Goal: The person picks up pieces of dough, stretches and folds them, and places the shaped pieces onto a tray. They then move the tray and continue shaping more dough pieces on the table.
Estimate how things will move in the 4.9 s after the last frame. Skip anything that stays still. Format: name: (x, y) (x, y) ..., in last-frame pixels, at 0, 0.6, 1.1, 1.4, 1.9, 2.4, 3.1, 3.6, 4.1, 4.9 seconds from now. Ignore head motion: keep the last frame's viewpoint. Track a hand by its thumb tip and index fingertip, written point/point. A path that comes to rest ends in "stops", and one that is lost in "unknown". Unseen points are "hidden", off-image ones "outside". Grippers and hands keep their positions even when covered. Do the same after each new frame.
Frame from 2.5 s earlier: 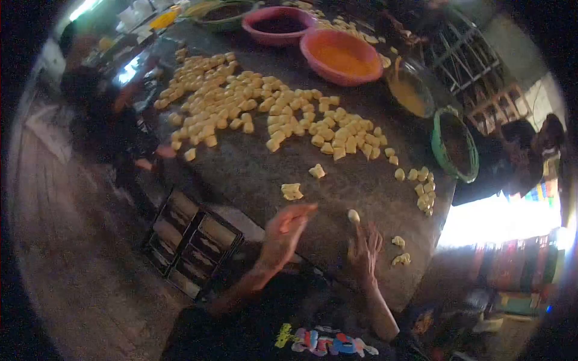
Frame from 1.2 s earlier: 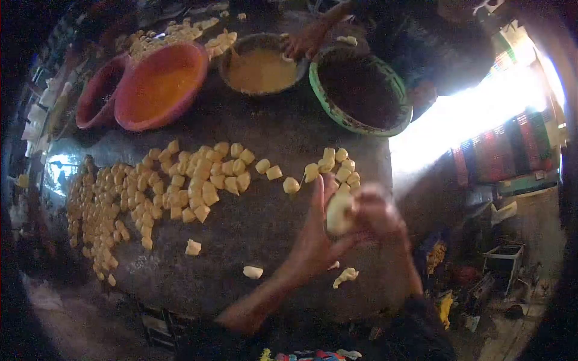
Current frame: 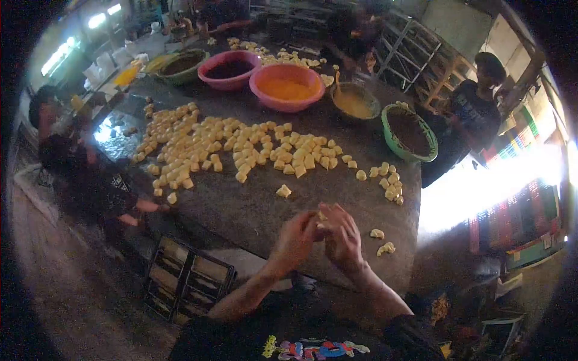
pale dough piece: (321, 222) (308, 226) (347, 236) (346, 229) (338, 225) stops
pale dough piece: (377, 234) (377, 234) (377, 234) (377, 234) hidden hidden (402, 133) (391, 153) (340, 220) (334, 216)
left hand: (316, 217)/(320, 215) (302, 225)/(316, 229) (349, 227)/(351, 235) (347, 219)/(346, 216) (278, 223)/(280, 222) (353, 241)/(358, 232) (381, 185)/(378, 177) (369, 152)/(374, 155) (337, 219)/(336, 214) (329, 217)/(338, 222)
right hand: (325, 225)/(324, 211) (317, 249)/(314, 232) (353, 216)/(351, 215) (353, 223)/(351, 221) (360, 230)/(364, 218) (351, 241)/(344, 238) (399, 135)/(400, 135) (401, 140)/(390, 149) (345, 224)/(350, 209) (344, 236)/(346, 222)

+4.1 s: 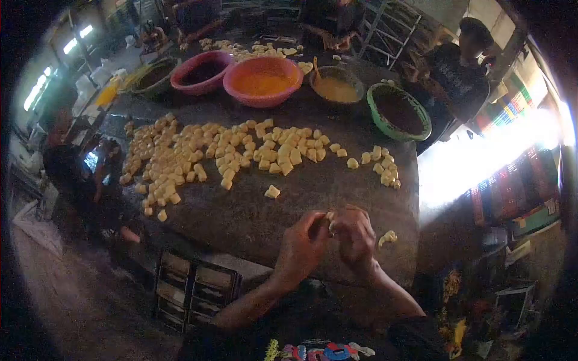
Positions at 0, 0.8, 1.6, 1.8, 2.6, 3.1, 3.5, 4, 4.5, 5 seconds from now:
pale dough piece: (331, 221) (325, 216) (349, 204) (349, 219) (345, 226) stops
pale dough piece: (387, 237) (387, 237) (387, 237) (387, 237) (373, 235) (360, 173) (344, 179) (326, 185) (297, 235) (282, 253)
left hand: (325, 223)/(325, 216) (318, 220)/(329, 223) (353, 199)/(350, 195) (328, 204)/(325, 199) (321, 251)/(324, 240) (380, 168)/(367, 144) (348, 170)/(344, 169) (317, 180)/(319, 185) (291, 238)/(299, 233) (279, 261)/(278, 249)
right hand: (336, 226)/(339, 211) (335, 240)/(335, 224) (356, 196)/(350, 205) (353, 217)/(355, 210) (376, 236)/(376, 230) (370, 161)/(360, 161) (330, 96)/(331, 95) (337, 177)/(329, 177) (305, 253)/(306, 234) (292, 261)/(289, 250)

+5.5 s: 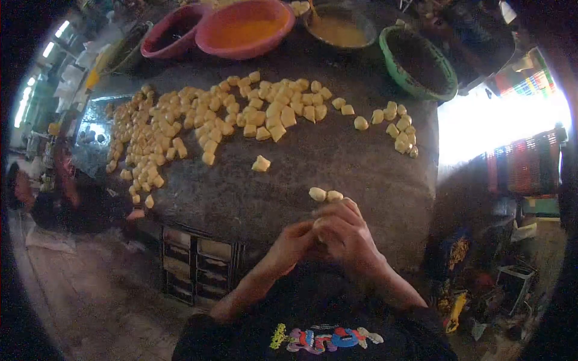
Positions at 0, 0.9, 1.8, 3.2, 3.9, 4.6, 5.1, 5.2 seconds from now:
pale dough piece: (321, 236) (318, 183) hidden (321, 182) stops
pale dough piece: (360, 123) (360, 123) hidden (289, 208) (285, 251) (348, 199) (340, 187) (340, 187)
left hand: (317, 226)/(325, 230) (281, 183)/(280, 172) (328, 208)/(326, 187) (275, 221)/(284, 215) (268, 258)/(286, 262) (343, 192)/(341, 184) (285, 199)/(289, 191) (279, 208)/(284, 199)
right hand: (322, 228)/(317, 222) (335, 178)/(336, 167) (309, 206)/(302, 200) (286, 242)/(280, 230) (280, 289)/(271, 279) (351, 197)/(349, 188) (350, 123)/(353, 107) (345, 115)/(350, 99)

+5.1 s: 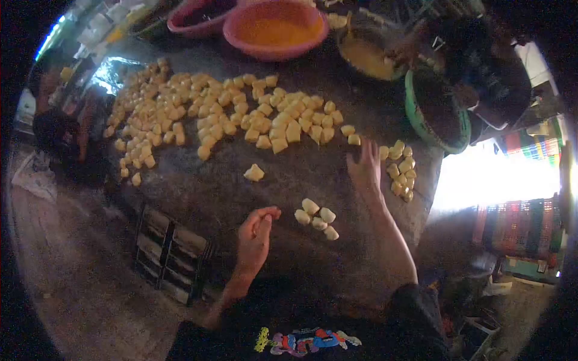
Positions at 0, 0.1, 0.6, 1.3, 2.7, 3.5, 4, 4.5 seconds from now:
pale dough piece: (354, 139) (354, 138) (310, 197) (381, 209) hidden (343, 72) (270, 216) (242, 274)
small dough piece: (348, 131) (348, 131) (348, 131) (350, 130) (254, 207) stops
left hand: (270, 217)/(275, 210) (261, 226)/(268, 218) (221, 258)/(224, 247) (352, 135)/(353, 127) (341, 242)/(340, 213) (305, 158)/(309, 149) (262, 222)/(274, 219) (223, 273)/(237, 268)
right hand: (354, 155)/(361, 139) (351, 145)/(360, 130) (314, 199)/(308, 189) (386, 208)/(385, 204) (337, 224)/(327, 216) (351, 67)/(347, 66) (275, 240)/(272, 228) (241, 293)/(241, 277)

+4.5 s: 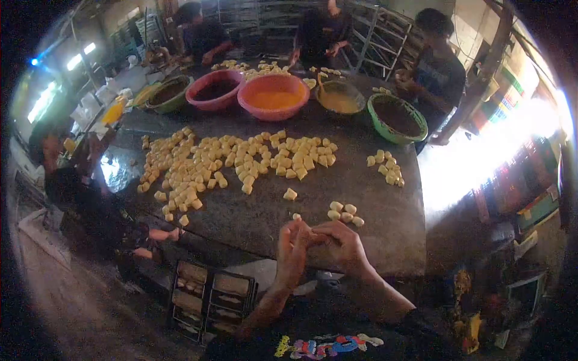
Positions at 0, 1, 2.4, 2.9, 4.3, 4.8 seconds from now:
pale dough piece: (313, 235) (376, 200) hidden hidden hidden hidden
left hand: (304, 228)/(309, 229) (374, 206)/(367, 196) outside/(242, 358) (235, 355)/(237, 351) (351, 207)/(350, 203) (323, 223)/(322, 220)
right hand: (320, 239)/(316, 228) (379, 210)/(377, 201) (224, 307)/(214, 302) (235, 306)/(232, 300) (384, 200)/(385, 193) (380, 173)/(378, 170)

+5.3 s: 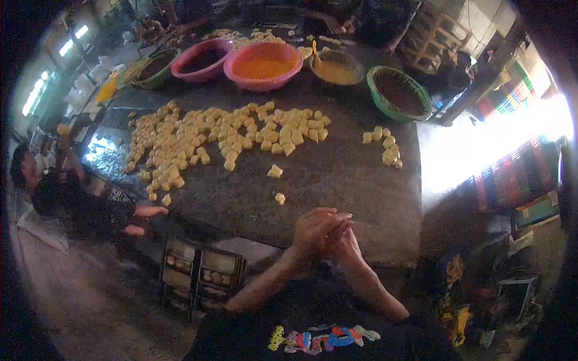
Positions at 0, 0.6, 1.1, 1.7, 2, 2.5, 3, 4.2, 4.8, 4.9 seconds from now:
pale dough piece: (380, 130) (388, 107) (393, 95) (306, 235) (303, 244) (326, 228) (347, 185) (335, 181) stops
pale dough piece: (368, 137) (368, 137) (368, 137) (368, 137) (368, 137) (368, 137) (368, 137) hidden (393, 102) (396, 97)
left hand: (347, 226)/(346, 215) (367, 167)/(361, 159) (338, 156)/(340, 154) (301, 237)/(301, 233) (303, 258)/(302, 243) (329, 225)/(338, 232) (356, 178)/(354, 171) (356, 234)/(359, 222) (383, 161)/(377, 151) (375, 161)/(372, 156)
right hand: (325, 229)/(319, 225) (396, 106)/(393, 105) (392, 93)/(388, 98) (311, 245)/(307, 232) (311, 248)/(307, 238) (339, 231)/(332, 215) (357, 177)/(353, 171) (351, 227)/(344, 225) (401, 99)/(395, 101) (395, 96)/(394, 99)

